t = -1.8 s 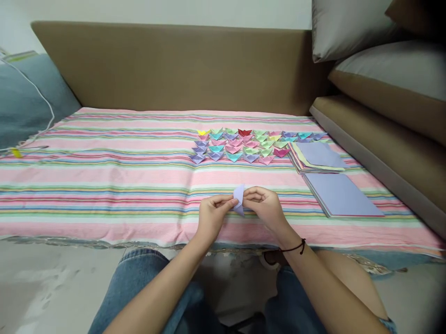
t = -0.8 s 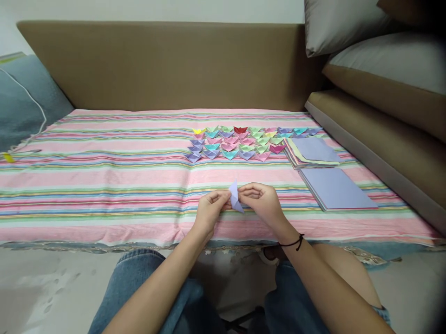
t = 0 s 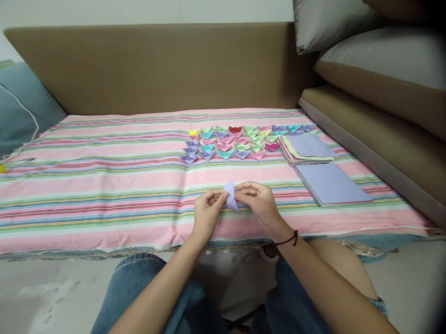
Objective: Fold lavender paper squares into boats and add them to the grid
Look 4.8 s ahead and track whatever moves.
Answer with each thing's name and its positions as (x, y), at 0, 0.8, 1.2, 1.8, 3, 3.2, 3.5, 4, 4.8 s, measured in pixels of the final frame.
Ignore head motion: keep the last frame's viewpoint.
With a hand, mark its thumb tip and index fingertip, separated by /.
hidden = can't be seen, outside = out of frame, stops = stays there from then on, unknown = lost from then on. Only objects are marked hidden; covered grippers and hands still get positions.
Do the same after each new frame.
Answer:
small lavender paper boat: (231, 195) (233, 192) (234, 192) (237, 204) (238, 203) (237, 204) (240, 202) (240, 202) (232, 191)
left hand: (230, 194)/(228, 193) (234, 198)/(229, 194) (229, 194)/(229, 187) (228, 206)/(233, 203) (232, 209)/(236, 201) (233, 209)/(237, 200) (233, 207)/(239, 201) (237, 203)/(240, 203) (236, 195)/(227, 185)
right hand: (234, 195)/(238, 190) (236, 190)/(240, 185) (239, 194)/(241, 186) (242, 197)/(238, 192) (236, 204)/(234, 205) (237, 204)/(234, 204) (240, 207)/(235, 202) (245, 202)/(239, 203) (245, 189)/(242, 185)

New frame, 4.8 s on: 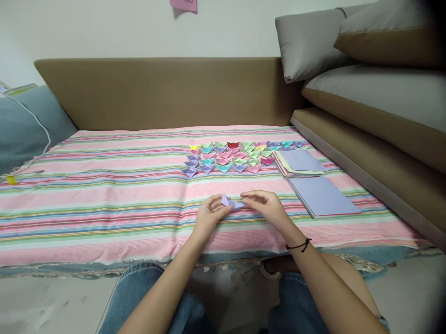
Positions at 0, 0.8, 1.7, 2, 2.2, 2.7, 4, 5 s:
small lavender paper boat: (231, 202) (254, 176) (265, 164) (265, 163) (264, 164) (264, 163) (269, 166) (269, 166)
lavender paper square: (302, 161) (302, 161) (302, 161) (302, 161) (302, 161) (302, 161) (295, 150) (234, 215)
left hand: (234, 207)/(226, 197) (230, 200)/(226, 196) (228, 203)/(227, 201) (228, 203)/(227, 201) (229, 204)/(228, 203) (229, 205)/(228, 203) (232, 204)/(230, 204) (214, 209)/(210, 222)
right hand: (242, 201)/(240, 197) (259, 177)/(256, 178) (268, 163)/(265, 165) (268, 163)/(265, 165) (268, 163)/(265, 165) (268, 163)/(264, 165) (301, 151)/(301, 157) (255, 213)/(257, 217)

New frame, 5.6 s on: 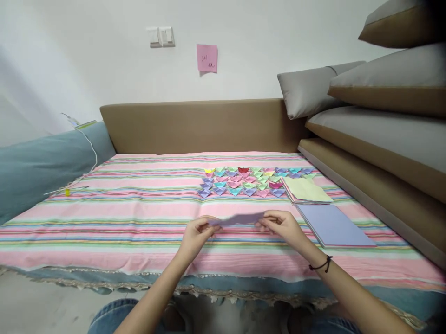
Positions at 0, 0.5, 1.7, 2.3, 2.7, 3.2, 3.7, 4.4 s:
lavender paper square: (238, 220) (243, 251) (240, 231) (241, 235) stops
left hand: (220, 227)/(218, 230) (219, 258)/(235, 246) (237, 260)/(246, 247) (225, 259)/(230, 251) (223, 256)/(223, 256) (235, 267)/(241, 251) (232, 269)/(238, 251) (246, 272)/(251, 249)
right hand: (259, 220)/(258, 223) (270, 252)/(258, 244) (255, 248)/(243, 249) (271, 253)/(262, 251) (303, 259)/(293, 251) outside (401, 306)/(424, 324) (258, 250)/(250, 238)

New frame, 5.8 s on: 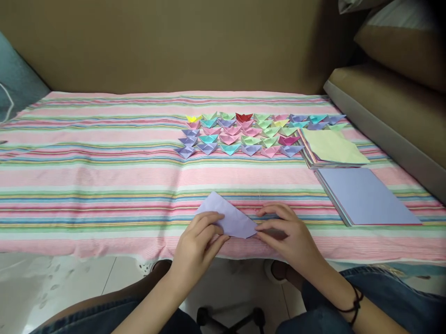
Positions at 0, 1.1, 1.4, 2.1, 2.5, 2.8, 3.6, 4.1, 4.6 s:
lavender paper square: (226, 217) (227, 212) (228, 213) (231, 214) (233, 216) (225, 217) (230, 232) (244, 230) (242, 236)
left hand: (225, 237)/(224, 238) (228, 228)/(226, 234) (224, 225)/(230, 218) (221, 226)/(242, 211) (223, 230)/(241, 209) (224, 238)/(238, 209) (224, 212)/(221, 213) (233, 232)/(231, 224) (226, 233)/(230, 218)
right hand: (258, 229)/(256, 231) (250, 221)/(253, 229) (250, 218)/(256, 222) (245, 223)/(249, 214) (250, 223)/(247, 218) (239, 230)/(231, 226) (263, 208)/(252, 196) (244, 219)/(244, 200) (256, 221)/(248, 217)

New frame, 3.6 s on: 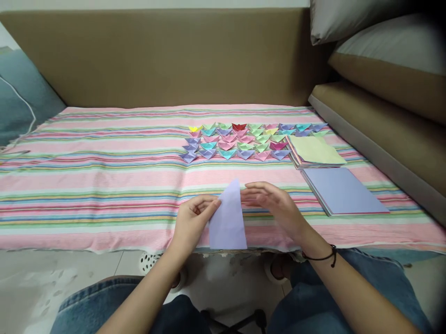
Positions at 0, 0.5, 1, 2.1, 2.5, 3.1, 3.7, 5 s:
lavender paper square: (228, 218) (240, 219) (239, 225) (236, 221) stops
left hand: (222, 202)/(220, 204) (231, 222)/(229, 215) (225, 224)/(229, 211) (236, 237)/(231, 232) (232, 231)/(229, 233) (233, 230)/(239, 212) (232, 230)/(239, 212) (235, 235)/(240, 212)
right hand: (253, 197)/(245, 189) (240, 211)/(240, 196) (251, 213)/(243, 209) (253, 222)/(251, 225) (247, 215)/(256, 220) (238, 226)/(249, 211) (263, 213)/(259, 206) (268, 210)/(263, 209)

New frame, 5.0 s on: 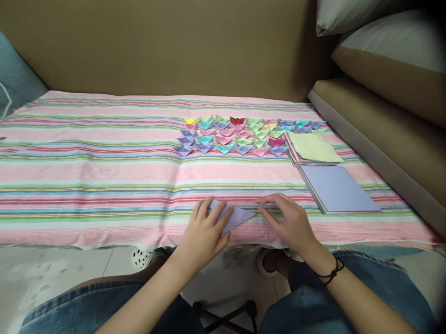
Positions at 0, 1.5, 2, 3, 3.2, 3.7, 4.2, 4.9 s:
lavender paper square: (233, 216) (222, 202) (227, 205) (243, 203) (240, 204) (238, 195) (233, 196) (228, 204)
left hand: (230, 232)/(235, 209) (223, 203)/(207, 198) (232, 209)/(227, 190) (229, 213)/(233, 196) (227, 209)/(230, 202) (226, 204)/(223, 207) (229, 205)/(226, 212) (233, 212)/(227, 204)
right hand: (264, 207)/(259, 206) (231, 196)/(226, 204) (231, 198)/(230, 202) (233, 202)/(230, 203) (230, 206)/(225, 207) (250, 184)/(249, 198) (247, 186)/(239, 184) (230, 209)/(233, 195)

